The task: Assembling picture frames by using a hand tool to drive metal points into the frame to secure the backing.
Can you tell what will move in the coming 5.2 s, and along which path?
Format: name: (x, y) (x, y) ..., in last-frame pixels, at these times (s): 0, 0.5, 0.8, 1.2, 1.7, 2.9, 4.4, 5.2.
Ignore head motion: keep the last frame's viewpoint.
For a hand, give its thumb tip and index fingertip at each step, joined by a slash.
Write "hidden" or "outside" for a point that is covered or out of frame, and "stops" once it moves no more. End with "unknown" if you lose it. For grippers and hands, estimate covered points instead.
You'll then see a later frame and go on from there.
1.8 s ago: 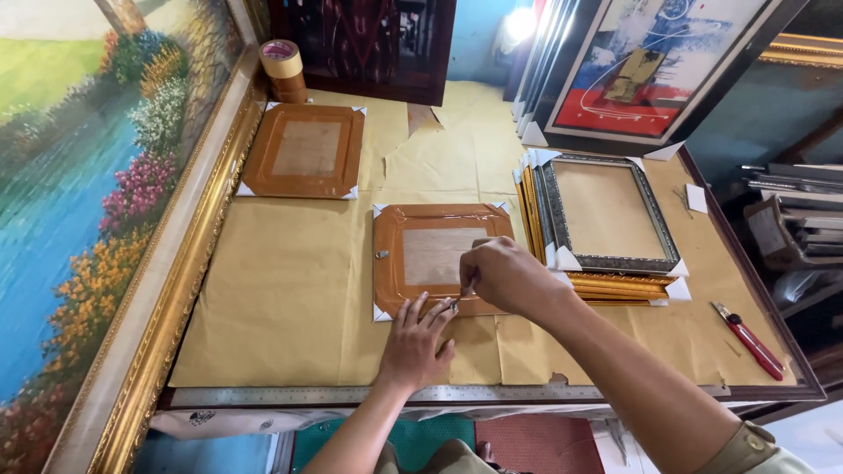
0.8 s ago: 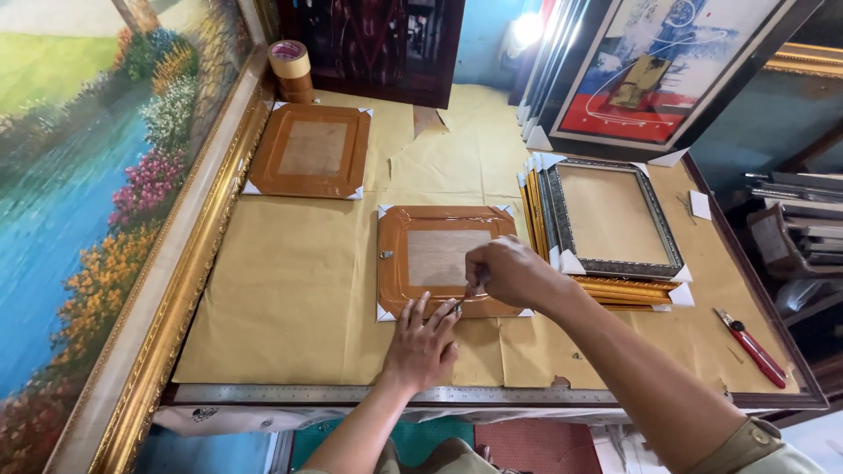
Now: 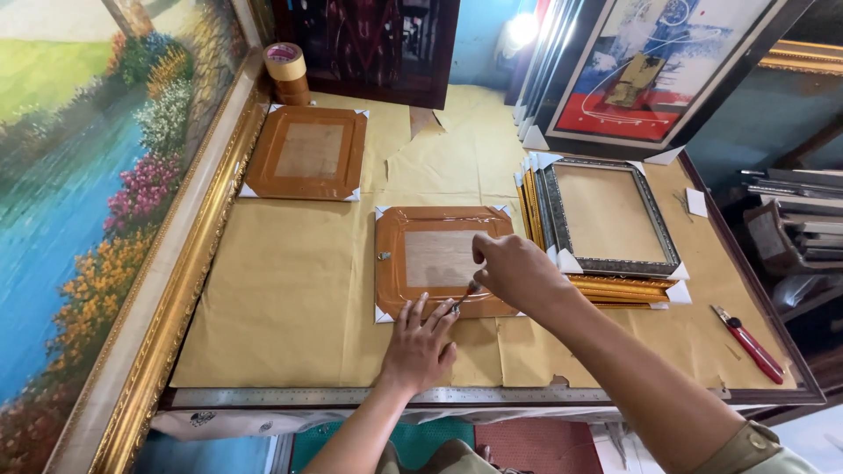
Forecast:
red and black handled screwdriver: (472, 288) (470, 290) (471, 289) (467, 287) (470, 286) (467, 286) (515, 229) (449, 289)
right hand: (479, 271)/(484, 261) (457, 289)/(471, 218) (467, 273)/(489, 258) (505, 272)/(459, 275) (475, 261)/(485, 258) (477, 277)/(481, 260) (525, 266)/(522, 258) (451, 303)/(455, 303)

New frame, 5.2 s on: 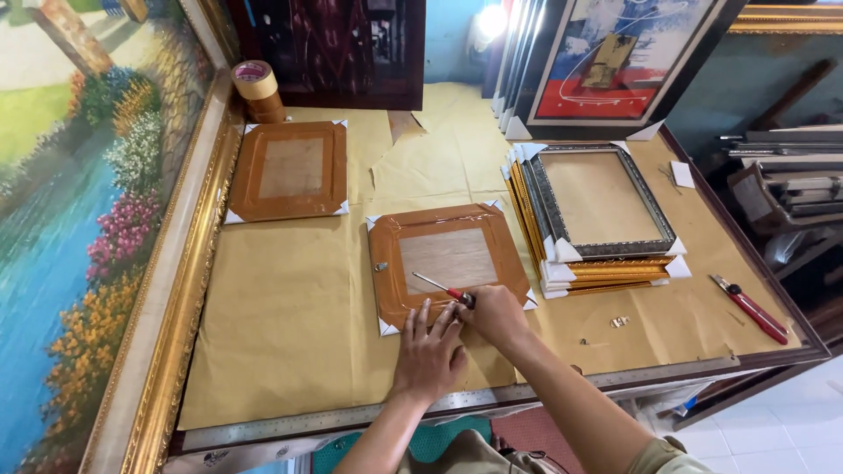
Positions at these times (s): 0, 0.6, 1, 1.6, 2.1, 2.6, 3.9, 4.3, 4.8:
red and black handled screwdriver: (454, 294) (467, 276) (447, 281) (455, 278) (451, 272) (487, 269) (576, 295) (614, 320) (630, 321)
right hand: (459, 308)/(462, 307) (461, 302)/(466, 305) (455, 308)/(460, 303) (454, 305)/(460, 300) (451, 309)/(459, 302) (471, 301)/(477, 297) (551, 322)/(557, 317) (596, 341)/(602, 337) (610, 338)/(607, 334)

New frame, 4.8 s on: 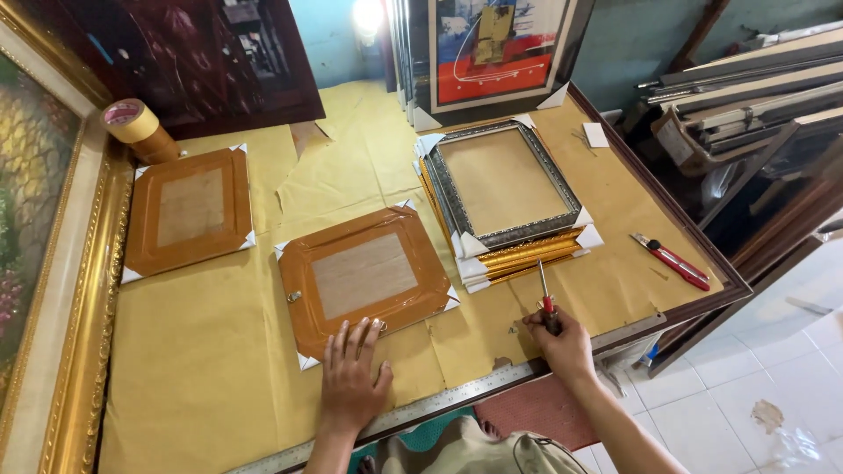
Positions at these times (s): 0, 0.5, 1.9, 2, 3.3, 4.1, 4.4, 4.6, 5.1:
brown taped picture frame with white corners: (364, 276) (363, 279) (366, 276) (366, 276) (340, 280) (329, 281) stops
red and black handled screwdriver: (548, 304) (422, 315) (590, 287) (582, 286) (424, 315) (354, 305) stops
left hand: (385, 364)/(378, 324) (383, 366)/(363, 325) (410, 348)/(391, 311) (415, 345)/(393, 309) (389, 355)/(359, 327) (385, 375)/(360, 334) stops
right hand: (531, 325)/(529, 321) (419, 331)/(415, 324) (567, 300)/(572, 300) (567, 300)/(569, 297) (438, 350)/(433, 319) (359, 309)/(361, 282) (356, 312)/(359, 286) (352, 313)/(356, 285) (328, 288)/(388, 294)

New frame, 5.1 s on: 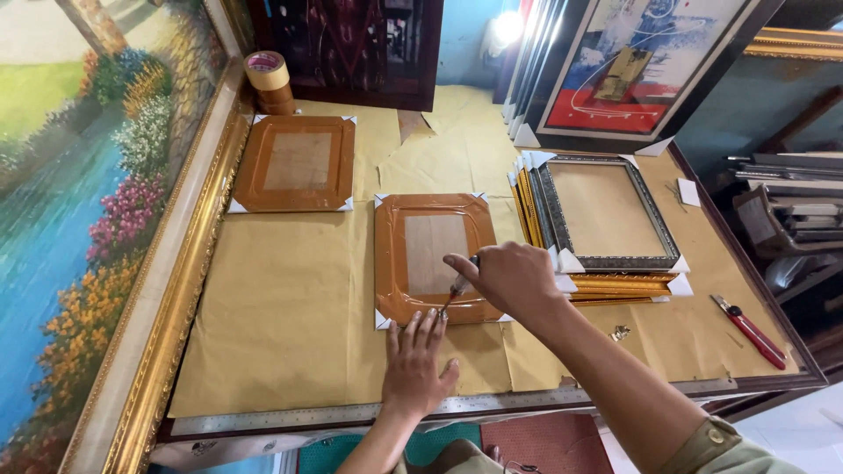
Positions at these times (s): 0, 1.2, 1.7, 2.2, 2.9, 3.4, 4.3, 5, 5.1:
right hand: (445, 262)/(494, 282) (435, 292)/(440, 207) (474, 276)/(464, 277) (459, 296)/(468, 283) (477, 273)/(456, 268) (469, 286)/(448, 304) (454, 298)/(456, 285) (475, 268)/(462, 269) (463, 283)/(460, 275)

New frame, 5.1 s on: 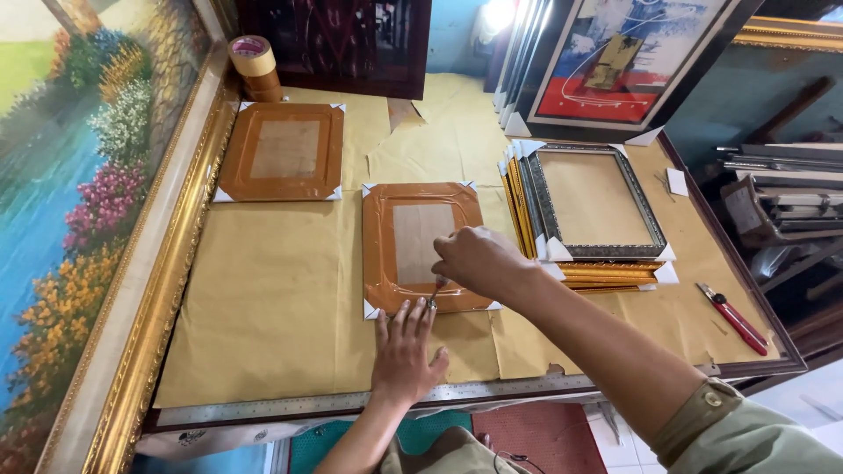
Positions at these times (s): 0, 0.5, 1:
right hand: (453, 273)/(450, 265) (447, 286)/(413, 246) (457, 259)/(461, 258)

